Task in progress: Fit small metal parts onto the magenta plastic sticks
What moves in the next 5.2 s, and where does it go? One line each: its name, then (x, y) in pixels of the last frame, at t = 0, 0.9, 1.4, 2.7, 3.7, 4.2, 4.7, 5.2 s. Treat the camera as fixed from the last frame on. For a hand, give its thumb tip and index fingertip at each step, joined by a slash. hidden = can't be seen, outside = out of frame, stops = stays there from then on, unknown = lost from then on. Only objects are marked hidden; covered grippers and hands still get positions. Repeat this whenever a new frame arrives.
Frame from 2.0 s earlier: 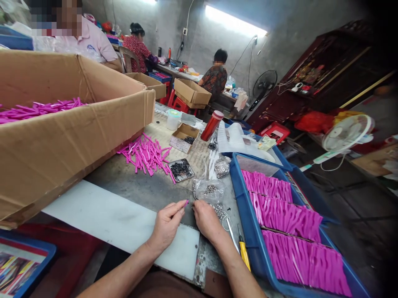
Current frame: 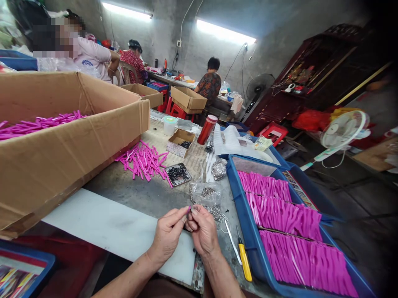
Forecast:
small metal part: (191, 209) (192, 210) (192, 209) (202, 201) (196, 204) (192, 208) stops
right hand: (193, 210)/(193, 213) (193, 211)/(192, 213) (192, 210)/(191, 214) (201, 203)/(198, 207) (198, 207)/(195, 209) (192, 210)/(191, 213) stops

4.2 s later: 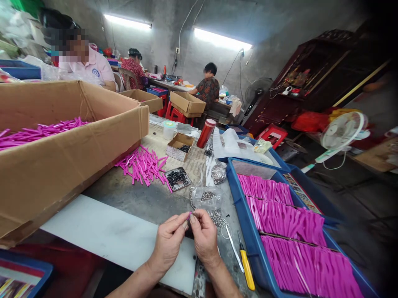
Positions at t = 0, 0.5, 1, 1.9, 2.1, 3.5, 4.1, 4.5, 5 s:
slim metal hand tool: hidden hidden (219, 251) hidden hidden hidden (217, 230) (214, 225) (191, 223)
left hand: (187, 224)/(192, 216) (188, 225)/(193, 216) (188, 224)/(194, 215) (188, 227)/(196, 220) (188, 225)/(196, 219) (183, 222)/(186, 216) (183, 221)/(185, 219) stops
right hand: (192, 215)/(191, 219) (194, 215)/(191, 221) (193, 216)/(191, 220) (197, 214)/(195, 219) (198, 214)/(196, 219) (216, 229)/(212, 229) (217, 232)/(215, 238) (213, 226)/(214, 232) (195, 228)/(191, 229)

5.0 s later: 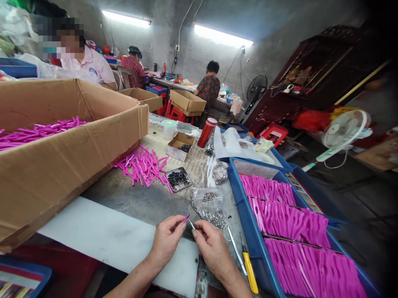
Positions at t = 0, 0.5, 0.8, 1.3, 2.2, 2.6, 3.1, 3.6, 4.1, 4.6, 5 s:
slim metal hand tool: (193, 226) (192, 226) (192, 226) (192, 227) (191, 226) (192, 227) (192, 227) (192, 227) (204, 224) (218, 230) (218, 232)
left hand: (185, 224)/(188, 223) (185, 225)/(189, 224) (186, 225)/(190, 224) (186, 224)/(189, 228) (186, 224)/(189, 232) (187, 224)/(189, 233) (187, 224)/(188, 233) (186, 224)/(188, 235) (186, 224)/(186, 233) (186, 224)/(187, 233) (185, 223)/(188, 224)
right hand: (196, 231)/(192, 231) (196, 230)/(190, 231) (197, 230)/(191, 233) (197, 230)/(192, 233) (197, 230)/(192, 234) (197, 229)/(192, 234) (197, 230)/(192, 235) (197, 230)/(192, 235) (209, 228)/(206, 235) (220, 233)/(219, 239) (221, 235)/(219, 240)

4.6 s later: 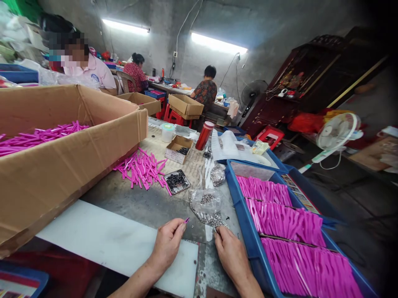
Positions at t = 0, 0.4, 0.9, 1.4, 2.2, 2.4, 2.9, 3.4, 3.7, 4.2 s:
slim metal hand tool: (216, 231) (216, 233) (219, 242) (222, 253) (222, 253) (222, 253) (222, 253) (222, 253) (222, 253) hidden
left hand: (184, 225)/(186, 234) (184, 225)/(187, 226) (182, 227)/(188, 217) (181, 227)/(187, 216) (184, 226)/(190, 218) (184, 225)/(189, 217) (184, 226)/(189, 217) (184, 225)/(188, 216) (184, 224)/(187, 216) (180, 221)/(184, 214)
right hand: (219, 235)/(217, 240) (219, 236)/(217, 242) (216, 231)/(212, 233) (192, 225)/(189, 227) (189, 220)/(186, 225) (189, 219)/(185, 225) (189, 219)/(185, 226) (188, 222)/(184, 226) (188, 224)/(184, 228) (191, 228)/(189, 228)

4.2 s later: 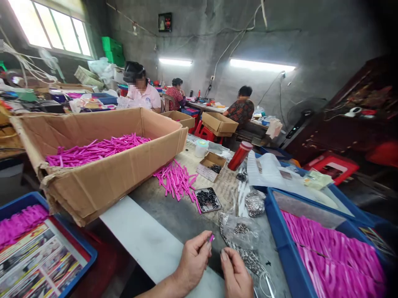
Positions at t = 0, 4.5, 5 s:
left hand: (213, 242)/(216, 236) (168, 195)/(169, 189) (156, 201)/(163, 191)

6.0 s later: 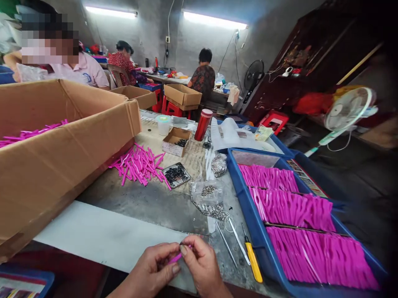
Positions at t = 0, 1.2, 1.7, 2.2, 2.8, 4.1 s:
magenta plastic stick: (177, 258) (173, 199) (172, 198) (171, 197) (170, 196) (157, 191)
left hand: (183, 265)/(187, 265) (171, 204)/(174, 204) (169, 203)/(172, 203) (168, 202)/(172, 204) (168, 202)/(172, 203) (161, 195)/(160, 200)
right hand: (183, 248)/(181, 254) (203, 184)/(199, 186) (184, 176)/(183, 177) (178, 180)/(177, 181) (177, 179)/(176, 182) (174, 198)/(175, 201)

